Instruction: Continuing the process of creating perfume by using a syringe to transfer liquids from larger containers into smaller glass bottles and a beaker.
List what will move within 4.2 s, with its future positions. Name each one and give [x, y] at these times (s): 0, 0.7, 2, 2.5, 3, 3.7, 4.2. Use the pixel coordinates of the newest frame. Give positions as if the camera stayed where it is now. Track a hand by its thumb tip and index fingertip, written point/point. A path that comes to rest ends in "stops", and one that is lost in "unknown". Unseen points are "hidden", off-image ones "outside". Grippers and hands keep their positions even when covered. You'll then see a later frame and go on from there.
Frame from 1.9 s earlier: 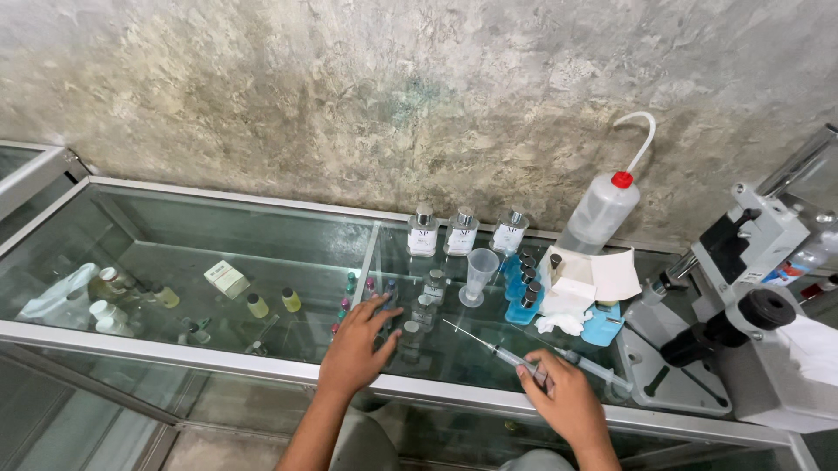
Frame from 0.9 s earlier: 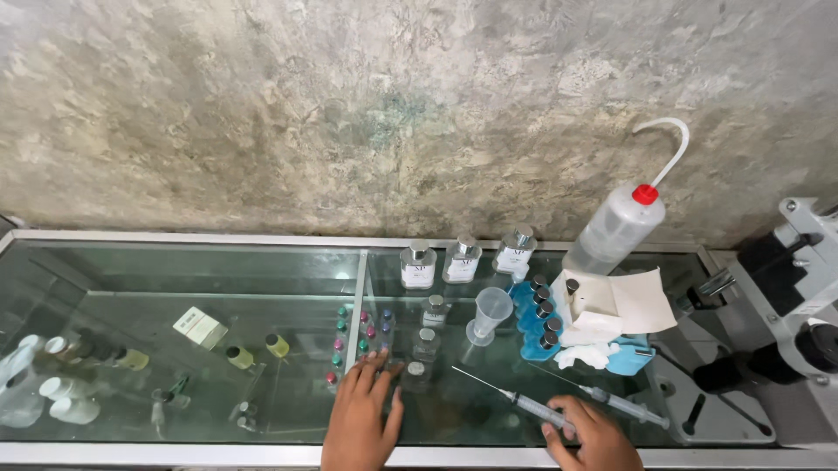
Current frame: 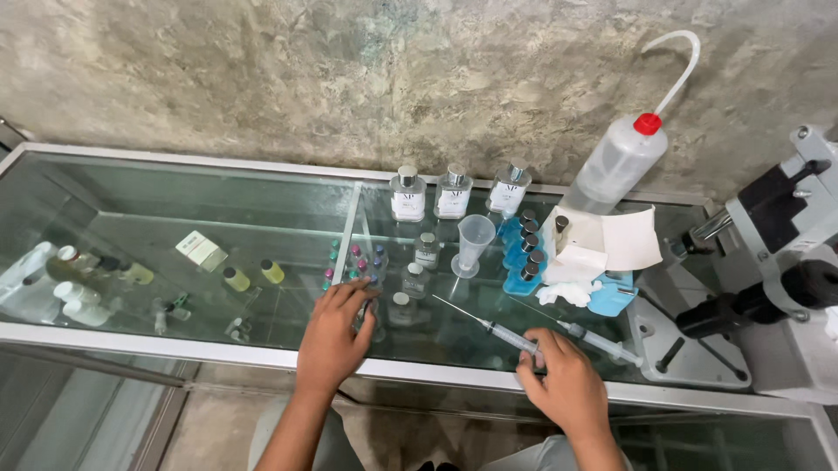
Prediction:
clear syringe with long needle: [515, 339] [512, 337] [513, 336] [513, 335] [513, 332] [515, 328] [521, 322]
glass perfume bottle with white label: [407, 201] [407, 201] [407, 201] [407, 201] [408, 202] [394, 279] [427, 314]
silver spray pump with dip tube: [407, 175] [407, 175] [407, 175] [407, 175] [402, 206] [395, 250] [433, 287]
left hand: [369, 311]/[378, 295] [365, 312]/[374, 296] [363, 310]/[366, 301] [372, 272]/[378, 265] [409, 202]/[417, 164] [398, 273]/[402, 250] [434, 316]/[445, 277]
right hand: [524, 359]/[526, 339] [523, 355]/[524, 341] [526, 355]/[526, 339] [523, 353]/[525, 338] [521, 351]/[524, 334] [522, 348]/[526, 331] [502, 360]/[515, 337]

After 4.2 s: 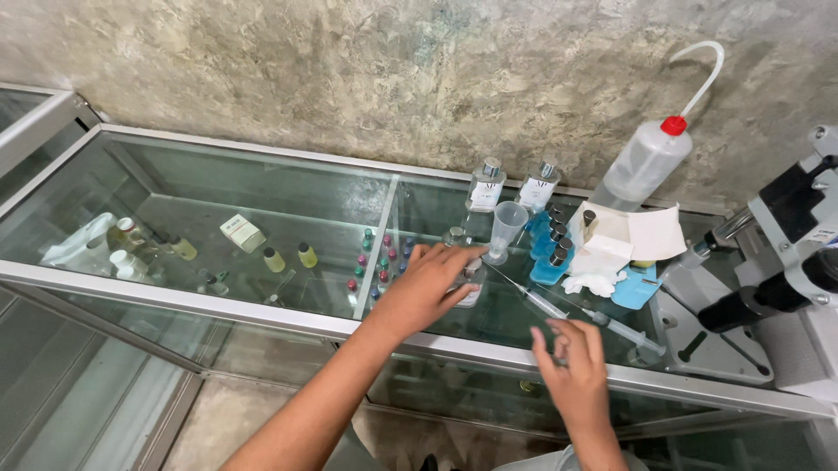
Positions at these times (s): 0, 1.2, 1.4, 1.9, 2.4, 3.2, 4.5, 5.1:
clear syringe with long needle: [545, 305] [545, 305] [545, 305] [545, 305] [545, 305] [549, 301] [570, 201] [488, 226]
silver spray pump with dip tube: [473, 262] [479, 268] [479, 266] [474, 235] [374, 200] [431, 239] stops
left hand: [473, 287]/[486, 251] [475, 282]/[494, 253] [483, 284]/[480, 256] [493, 249]/[476, 232] [374, 196]/[368, 191] [434, 251]/[433, 227] [466, 292]/[460, 262] [462, 285]/[456, 257]
right hand: [532, 337]/[546, 314] [469, 307]/[476, 278] [473, 310]/[482, 279] [471, 307]/[481, 279] [462, 311]/[478, 281] [558, 320]/[565, 301] [604, 181]/[574, 192] [506, 206]/[481, 201]

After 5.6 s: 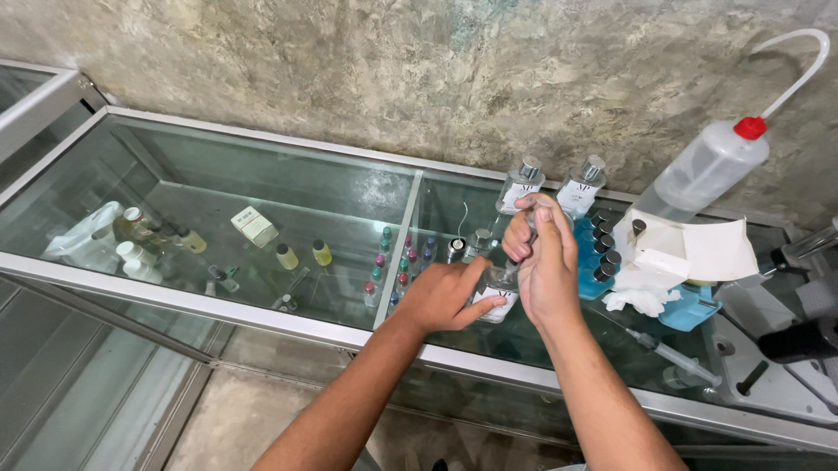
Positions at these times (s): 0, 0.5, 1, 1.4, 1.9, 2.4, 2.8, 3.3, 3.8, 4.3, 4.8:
clear syringe with long needle: [530, 229] [538, 225] [532, 213] [524, 219] [527, 221] [529, 220] [615, 165] [640, 155] [637, 157] [649, 164] [642, 181]
right hand: [541, 210]/[519, 204] [572, 196]/[544, 202] [563, 185]/[542, 193] [554, 188]/[524, 188] [563, 184]/[530, 189] [567, 177]/[540, 192] [713, 114]/[667, 90] [726, 105]/[643, 114] [703, 114]/[637, 121] [740, 125]/[666, 127] [735, 158]/[673, 183]

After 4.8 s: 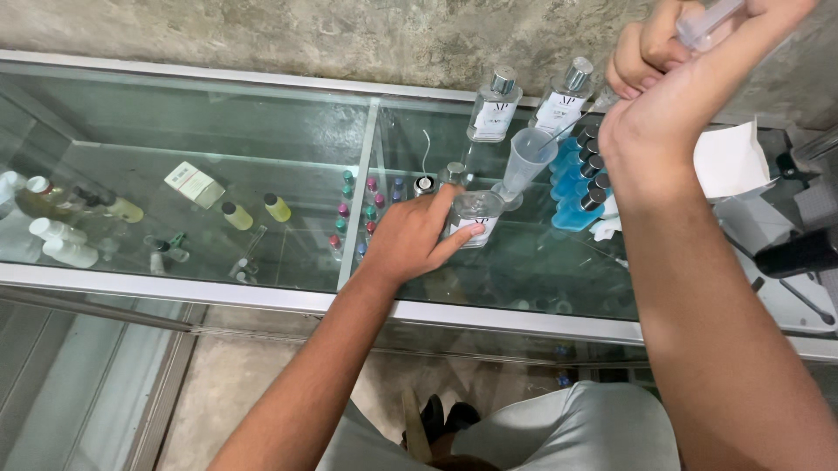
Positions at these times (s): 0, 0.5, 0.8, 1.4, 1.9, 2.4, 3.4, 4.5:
clear syringe with long needle: [655, 59] [691, 40] [652, 42] [578, 85] [572, 89] [573, 89] [572, 86] [715, 26]
right hand: [795, 6]/[685, 69] outside/[714, 51] [716, 7]/[669, 25] [606, 57]/[584, 64] [597, 62]/[576, 70] [601, 62]/[579, 67] [604, 56]/[577, 59] outside

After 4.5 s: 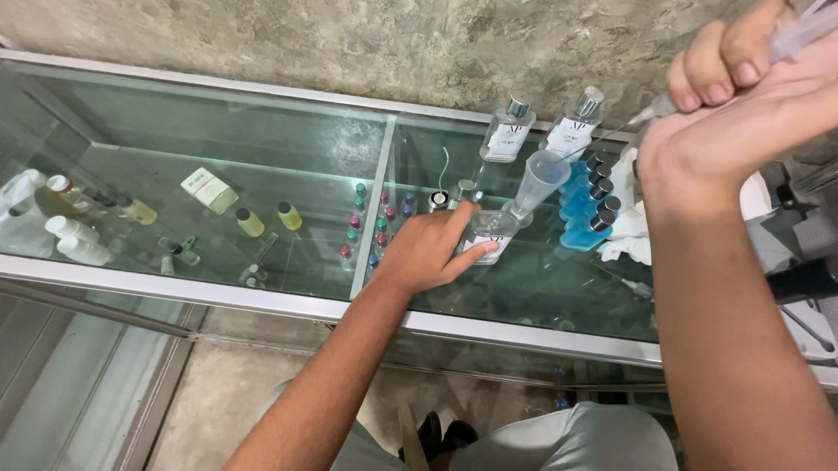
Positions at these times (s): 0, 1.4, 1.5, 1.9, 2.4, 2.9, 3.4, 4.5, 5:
clear syringe with long needle: [733, 72] [715, 265] [671, 289] [641, 304] [623, 304] [627, 296] [631, 291] [624, 290] [623, 289]
silver spray pump with dip tube: [439, 200] [439, 200] [439, 200] [439, 200] [434, 200] [437, 203] [436, 202] [400, 228] [400, 228]
left hand: [492, 248]/[473, 214] [491, 248]/[475, 214] [490, 251]/[476, 213] [415, 189]/[415, 189] [442, 207]/[427, 195] [447, 214]/[435, 196] [446, 218]/[430, 202] [406, 244]/[399, 221] [406, 245]/[401, 219]
right hand: outside/[772, 44] [752, 261]/[735, 260] [700, 296]/[693, 295] [655, 325]/[654, 304] [631, 328]/[628, 311] [637, 320]/[644, 301] [634, 322]/[635, 303] [645, 321]/[640, 300] [646, 322]/[638, 301]

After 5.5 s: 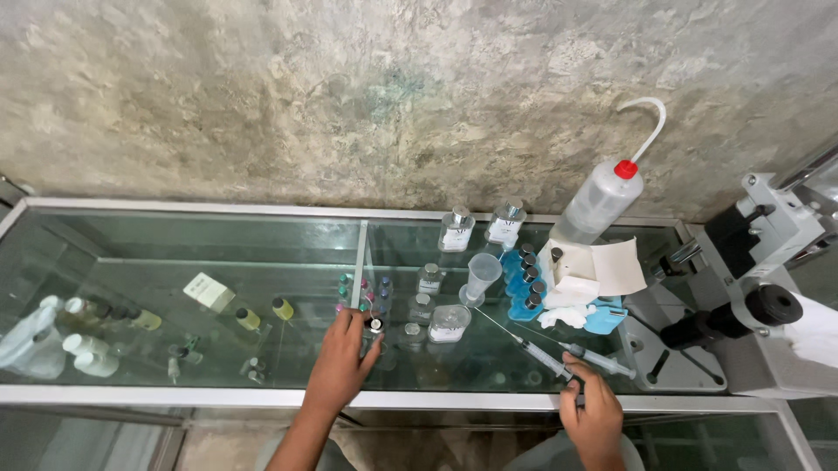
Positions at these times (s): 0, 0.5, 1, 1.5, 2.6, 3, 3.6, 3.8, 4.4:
clear syringe with long needle: [547, 360] [551, 367] [553, 360] [546, 393] stops
silver spray pump with dip tube: [375, 326] [371, 328] [370, 322] [406, 349] [527, 318] [512, 317] [508, 312] [507, 310] [444, 321]
left hand: [382, 338]/[377, 319] [380, 337]/[374, 320] [378, 332]/[370, 316] [418, 360]/[410, 340] [451, 355]/[424, 297] [450, 353]/[435, 315] [446, 349]/[439, 317] [445, 349]/[440, 318] [447, 354]/[442, 324]
right hand: [576, 381]/[569, 364] [576, 380]/[568, 366] [576, 378]/[568, 367] [573, 394]/[570, 374] [535, 333]/[542, 311] [521, 327]/[525, 306] [518, 321]/[520, 298] [516, 320]/[518, 297] [448, 333]/[443, 320]

